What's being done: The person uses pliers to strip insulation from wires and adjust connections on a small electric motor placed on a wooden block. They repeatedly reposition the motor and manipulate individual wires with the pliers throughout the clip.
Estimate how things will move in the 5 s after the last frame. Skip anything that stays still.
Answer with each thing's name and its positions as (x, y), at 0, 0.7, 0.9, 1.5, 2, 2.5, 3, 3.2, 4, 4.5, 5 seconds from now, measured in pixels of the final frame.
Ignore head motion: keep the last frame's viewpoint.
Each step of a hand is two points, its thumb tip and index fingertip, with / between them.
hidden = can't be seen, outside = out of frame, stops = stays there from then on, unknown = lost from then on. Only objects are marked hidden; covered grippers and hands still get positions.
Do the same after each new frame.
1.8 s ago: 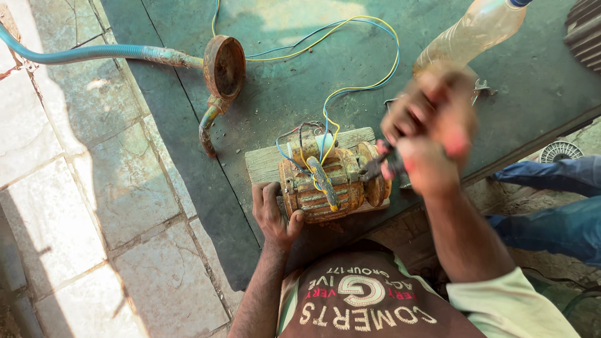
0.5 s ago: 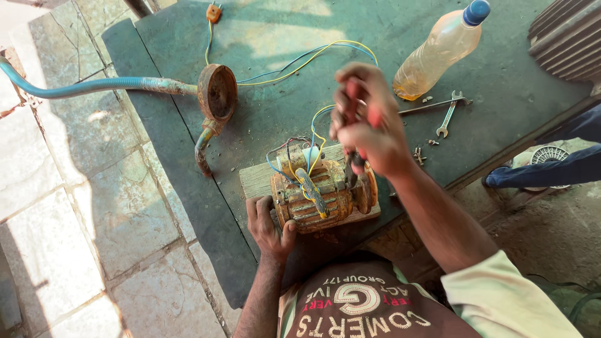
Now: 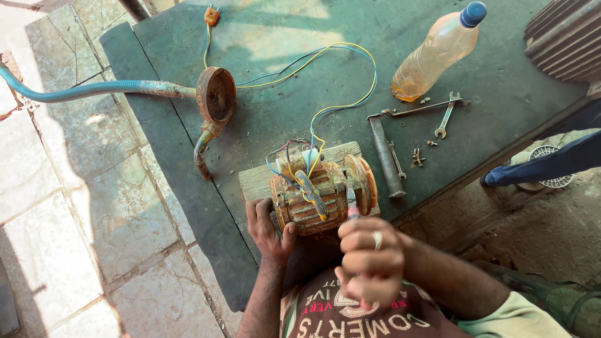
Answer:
red-handled pliers: (353, 212) (360, 160) (353, 250) (363, 220) (361, 209) (359, 200) (366, 198) (366, 187) (368, 209) (371, 176) (368, 166)
small rusty electric motor: (319, 194) (322, 198) (318, 196) (319, 197) (319, 197) (319, 197) (319, 197) (319, 197) (324, 201) stops
left hand: (293, 221)/(272, 201) (295, 222)/(274, 200) (296, 222)/(273, 201) outside unknown
right hand: (338, 270)/(359, 268) (363, 129)/(358, 88) (348, 236)/(345, 214) (345, 214)/(355, 194) (374, 212)/(378, 174) (372, 213)/(379, 172) (391, 208)/(399, 167) (385, 170)/(385, 122) (381, 224)/(400, 199) (395, 136)/(398, 119) (393, 140)/(393, 79)

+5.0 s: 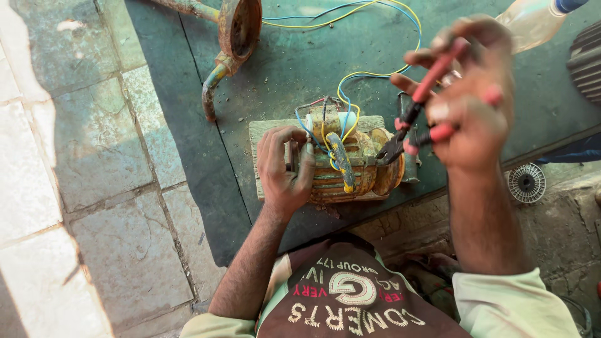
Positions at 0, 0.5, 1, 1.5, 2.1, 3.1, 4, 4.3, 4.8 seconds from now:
red-handled pliers: (409, 131) (404, 129) (373, 196) (410, 164) (429, 139) (430, 117) (430, 146) (425, 104) (419, 184)
small rusty electric motor: (345, 165) (343, 165) (338, 163) (353, 164) (356, 152) (363, 154) stops
left hand: (307, 144)/(302, 135) (306, 145)/(302, 138) (308, 146)/(299, 132) (321, 137)/(315, 127) (322, 131)/(315, 121) (327, 132)/(320, 125) stops
right hand: (447, 109)/(470, 43) (441, 106)/(453, 40) (354, 223)/(369, 239) (371, 107)/(400, 57) (473, 154)/(517, 84) (479, 66)/(472, 14) (476, 151)/(500, 97) (451, 45)/(460, 22) (407, 219)/(467, 221)

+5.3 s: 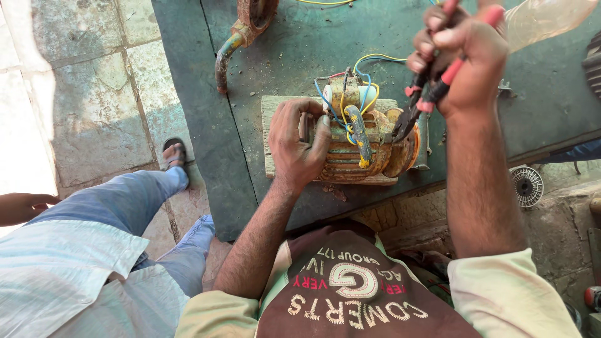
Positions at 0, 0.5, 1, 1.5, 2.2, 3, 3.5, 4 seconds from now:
red-handled pliers: (422, 96) (413, 171) (426, 102) (426, 139) (409, 171) (408, 173) (433, 111) (406, 178)
right hand: (451, 33)/(456, 13) (401, 202)/(442, 194) (461, 50)/(479, 18) (503, 106)/(493, 89) (406, 207)/(432, 198) (405, 212)/(448, 208) (485, 77)/(529, 13) (394, 223)/(445, 222)

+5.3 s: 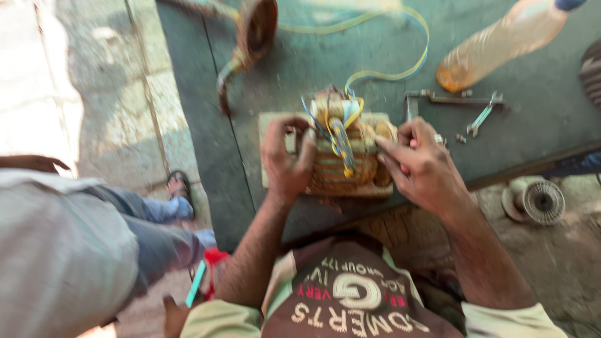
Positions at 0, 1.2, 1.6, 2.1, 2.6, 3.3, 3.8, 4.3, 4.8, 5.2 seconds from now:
red-handled pliers: (409, 155) (411, 151) (408, 152) (406, 155) (406, 159) (402, 159) (401, 160) (402, 163) stops

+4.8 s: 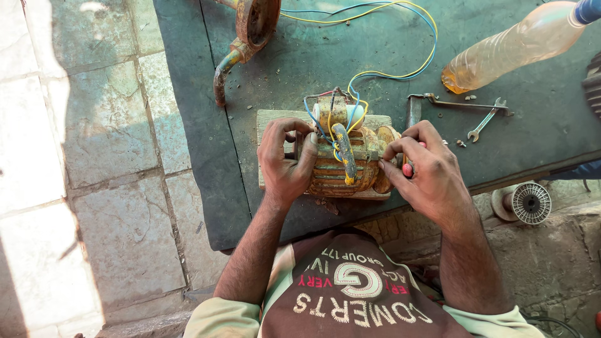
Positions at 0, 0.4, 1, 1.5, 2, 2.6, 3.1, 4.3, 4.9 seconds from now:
red-handled pliers: (409, 165) (412, 167) (418, 159) (440, 163) (453, 230) (481, 215) (434, 284) (375, 253) (333, 178)
small rusty electric motor: (343, 160) (343, 160) (344, 160) (345, 163) (339, 166) (351, 163) (351, 163) (351, 162) (368, 157)
small metal bolt: (381, 157) (382, 157) (382, 156) (395, 155) (432, 201) hidden hidden hidden hidden
left hand: (311, 135)/(305, 131) (310, 136)/(305, 132) (311, 136)/(307, 132) (310, 139)/(306, 135) (306, 141)/(304, 136) (322, 171)/(322, 171) (432, 266)/(424, 245) (287, 194)/(276, 166) (320, 190)/(306, 123)
right hand: (383, 168)/(388, 152) (384, 167)/(388, 150) (384, 167)/(384, 151) (403, 162)/(406, 148) (435, 205)/(439, 200) (482, 188)/(486, 161) (398, 266)/(393, 251) (434, 297)/(461, 250) (354, 221)/(439, 181)

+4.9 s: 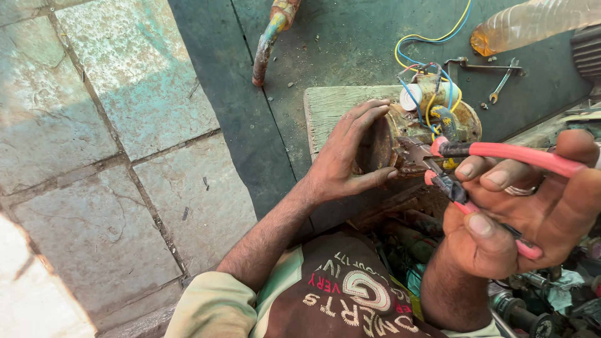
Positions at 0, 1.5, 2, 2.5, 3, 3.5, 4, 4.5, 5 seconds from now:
red-handled pliers: (441, 165) (373, 193) (323, 171) (277, 130) (320, 163) (357, 184) (392, 215) (391, 223) (379, 249)
small rusty electric motor: (420, 133) (408, 140) (394, 144) (383, 132) (396, 112) (394, 112) (394, 112) (391, 105) (384, 86)
wooden block: (366, 130) (366, 130) (366, 130) (367, 134) (387, 132) stops
left hand: (394, 174)/(384, 106) (354, 214)/(365, 162) (302, 192)/(313, 180) (287, 190)/(290, 173) (316, 220)/(330, 194) (360, 223)/(348, 218) (381, 249)/(378, 231) (448, 123)/(450, 99) (478, 108)/(454, 70)
right hand: (474, 206)/(597, 168) (341, 220)/(351, 217) (320, 273)/(328, 235) (459, 133)/(449, 111) (464, 67)/(433, 56) (516, 175)/(479, 157) (387, 224)/(372, 191) (376, 235)/(370, 208) (373, 255)/(360, 234)

